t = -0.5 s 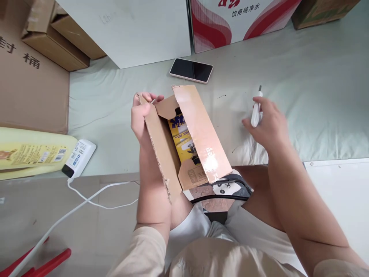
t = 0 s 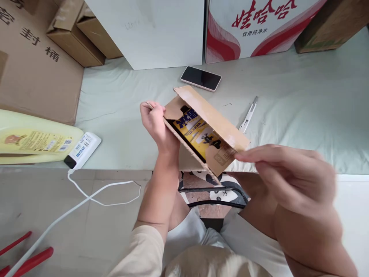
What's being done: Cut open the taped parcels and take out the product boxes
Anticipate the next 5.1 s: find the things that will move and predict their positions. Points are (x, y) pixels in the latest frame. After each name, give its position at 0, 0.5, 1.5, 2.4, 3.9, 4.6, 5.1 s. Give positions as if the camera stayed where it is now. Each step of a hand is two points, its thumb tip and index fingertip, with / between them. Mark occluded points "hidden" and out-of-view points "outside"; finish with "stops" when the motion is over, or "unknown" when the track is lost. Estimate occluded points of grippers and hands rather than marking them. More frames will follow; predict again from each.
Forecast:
small taped cardboard parcel: (202, 132) (209, 131) (216, 148) (197, 140) (194, 93) (152, 80) (152, 80)
yellow product box: (196, 132) (204, 131) (244, 153) (232, 148) (159, 203) (208, 189) (251, 120)
left hand: (156, 100)/(155, 116) (163, 128)/(168, 127) (217, 157)/(198, 178) (204, 145)/(183, 159) (101, 197)/(115, 143) (189, 166)/(191, 138) (234, 137)/(214, 110)
right hand: (253, 158)/(241, 162) (233, 157)/(223, 149) (254, 171)/(252, 160) (215, 175)/(228, 151) (203, 126)/(225, 95) (236, 195)/(204, 149) (256, 142)/(246, 113)

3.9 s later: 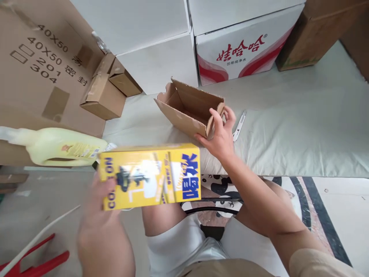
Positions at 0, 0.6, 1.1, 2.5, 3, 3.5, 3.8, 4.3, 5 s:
small taped cardboard parcel: (189, 110) (158, 103) (158, 103) (158, 103) (158, 103) (158, 103) (158, 103) (148, 103) (314, 65)
yellow product box: (150, 177) (190, 180) (220, 130) (310, 90) (298, 64) (285, 55) (276, 49) stops
left hand: (121, 173)/(130, 146) (178, 164)/(184, 145) (214, 143)/(204, 123) (202, 135)/(206, 139) (205, 135)/(208, 141) (199, 132)/(204, 138) (191, 137)/(193, 143) (179, 140)/(175, 147) (197, 136)/(191, 143)
right hand: (194, 135)/(208, 112) (214, 187)/(197, 153) (230, 145)/(227, 124) (327, 87)/(329, 103) (318, 60)/(310, 73) unknown

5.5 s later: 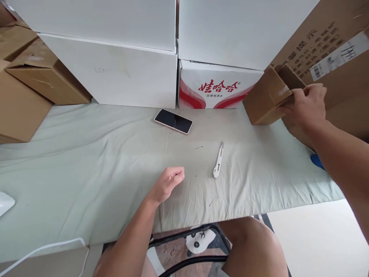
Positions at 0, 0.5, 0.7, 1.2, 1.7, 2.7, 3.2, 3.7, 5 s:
white utility knife: (219, 160) (219, 160) (219, 160) (219, 160) (219, 160) (219, 160) (221, 160) (228, 167) (210, 246)
long taped cardboard parcel: (20, 104) (20, 104) (20, 104) (21, 103) (53, 99) (178, 172) (180, 169) hidden (202, 187)
left hand: (185, 174)/(175, 183) (175, 171)/(166, 182) (152, 167)/(154, 181) (100, 201)/(95, 199) (69, 204)/(58, 208) (139, 171)/(130, 150) (139, 180)/(131, 157) unknown

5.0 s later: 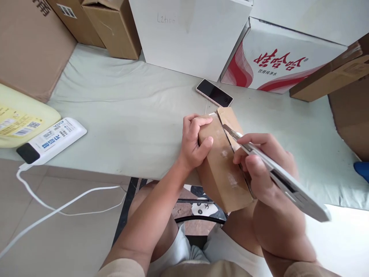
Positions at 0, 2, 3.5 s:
white utility knife: (280, 177) (290, 135) (290, 135)
long taped cardboard parcel: (226, 160) hidden (288, 143)
right hand: (244, 154)/(236, 146) (270, 149)/(267, 131) (310, 168)/(279, 167)

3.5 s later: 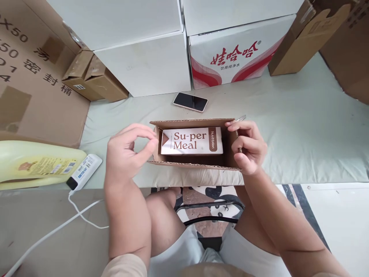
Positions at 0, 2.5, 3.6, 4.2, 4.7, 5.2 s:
long taped cardboard parcel: (193, 143) (141, 121) (141, 121) (141, 121) (141, 121) (142, 125)
white Super Meal box: (191, 142) (249, 160) (293, 100) (296, 73) (279, 49) (279, 49)
left hand: (158, 138)/(157, 143) (211, 158)/(215, 150) (218, 145)/(216, 148) (209, 150)/(207, 156) (202, 154)/(199, 160) (202, 168)/(193, 173)
right hand: (234, 156)/(234, 157) (270, 150)/(261, 140) (317, 103)/(315, 101) (306, 79)/(323, 77) (242, 83)/(243, 72) (173, 138)/(172, 133)

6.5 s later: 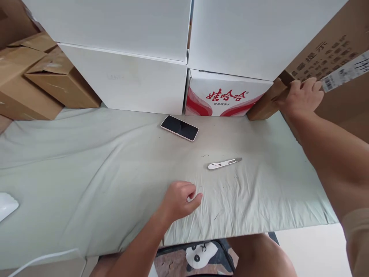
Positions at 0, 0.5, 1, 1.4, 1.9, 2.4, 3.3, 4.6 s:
white utility knife: (224, 163) (224, 163) (224, 163) (224, 163) (224, 163) (226, 164) outside outside
taped brown cardboard parcel: (65, 79) (65, 79) (57, 86) (56, 94) (117, 210) (185, 203) (190, 212) (193, 202)
left hand: (197, 194)/(186, 200) (156, 199)/(169, 192) (107, 213)/(100, 217) (90, 211)/(81, 217) (68, 194)/(53, 178) (153, 179)/(149, 164) (160, 190)/(157, 175) (157, 186)/(154, 170)
right hand: (273, 92)/(291, 87) (195, 117)/(192, 109) (61, 105)/(54, 87) (59, 112)/(55, 93) (171, 224)/(151, 229) (226, 173)/(221, 161) (207, 254)/(197, 256) outside

